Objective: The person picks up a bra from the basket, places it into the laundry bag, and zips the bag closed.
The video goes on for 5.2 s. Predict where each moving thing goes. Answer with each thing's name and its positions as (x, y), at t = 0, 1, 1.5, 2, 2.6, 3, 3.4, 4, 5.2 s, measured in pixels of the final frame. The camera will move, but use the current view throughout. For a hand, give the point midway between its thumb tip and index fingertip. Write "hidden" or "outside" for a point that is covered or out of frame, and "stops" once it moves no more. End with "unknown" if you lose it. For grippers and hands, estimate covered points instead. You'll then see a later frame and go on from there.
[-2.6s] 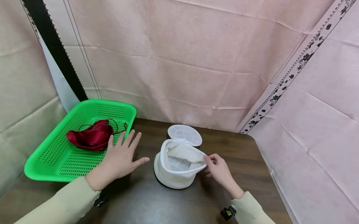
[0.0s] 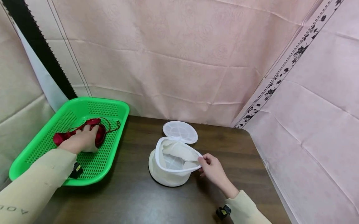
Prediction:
red bra: (90, 128) (96, 131) (99, 129) (101, 124) (104, 122) (107, 120) (111, 116) (123, 108) (163, 130)
left hand: (98, 138) (94, 131) (93, 129) (97, 125) (99, 121) (102, 119) (106, 116) (118, 110) (156, 128)

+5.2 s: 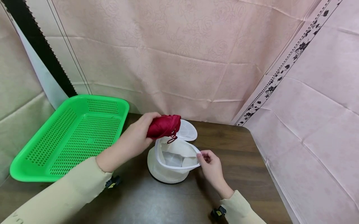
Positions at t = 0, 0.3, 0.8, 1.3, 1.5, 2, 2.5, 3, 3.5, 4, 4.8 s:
red bra: (162, 126) (168, 134) (174, 145) (171, 144) (171, 143) (173, 148) (175, 152) (172, 152) stops
white mesh laundry bag: (172, 159) (172, 160) (172, 162) (172, 164) stops
left hand: (155, 126) (162, 133) (171, 148) (173, 153) (174, 157) (173, 161) (171, 158) (167, 144) (158, 132) (155, 133) (154, 136)

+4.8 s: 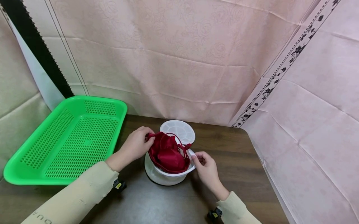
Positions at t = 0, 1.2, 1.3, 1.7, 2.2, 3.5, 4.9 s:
red bra: (169, 153) (177, 158) (177, 158) (177, 157) (175, 155) (166, 155) (164, 155)
left hand: (153, 137) (175, 158) (175, 161) (176, 167) (168, 164) (166, 142) (154, 139)

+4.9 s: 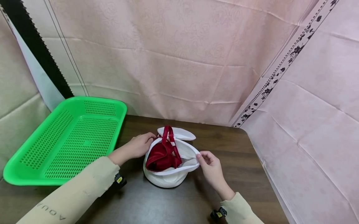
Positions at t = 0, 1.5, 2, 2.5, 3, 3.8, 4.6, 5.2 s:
red bra: (164, 155) (164, 155) (172, 157) (175, 156) (168, 156) (163, 154) stops
left hand: (154, 139) (164, 140) (172, 154) (173, 160) (165, 151) (148, 150) (149, 152) (141, 146)

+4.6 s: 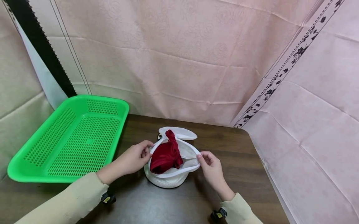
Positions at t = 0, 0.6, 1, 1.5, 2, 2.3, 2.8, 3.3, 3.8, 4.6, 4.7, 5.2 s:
red bra: (166, 156) (166, 156) (166, 156) (166, 156) (168, 155) (169, 157) (173, 160) (174, 161) (172, 160) (167, 160) stops
left hand: (151, 151) (143, 145) (143, 145) (150, 143) (162, 153) (163, 156) (169, 160) (167, 164) (170, 159) (161, 132) (161, 133) (157, 132)
right hand: (196, 156) (202, 151) (201, 151) (199, 151) (200, 152) (200, 152) (198, 153) stops

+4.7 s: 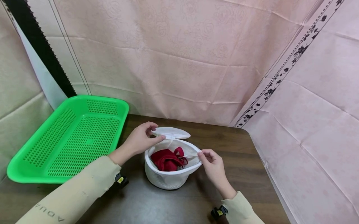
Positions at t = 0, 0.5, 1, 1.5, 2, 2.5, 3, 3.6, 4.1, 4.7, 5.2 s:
left hand: (161, 133) (157, 132) (159, 133) (156, 129) (155, 126) (156, 124) (158, 125) (158, 127) (156, 129) (151, 139) (150, 140)
right hand: (198, 153) (197, 153) (197, 154) (197, 154) (197, 154) (198, 148) (200, 128) (197, 123) (197, 129) (196, 146) (196, 150)

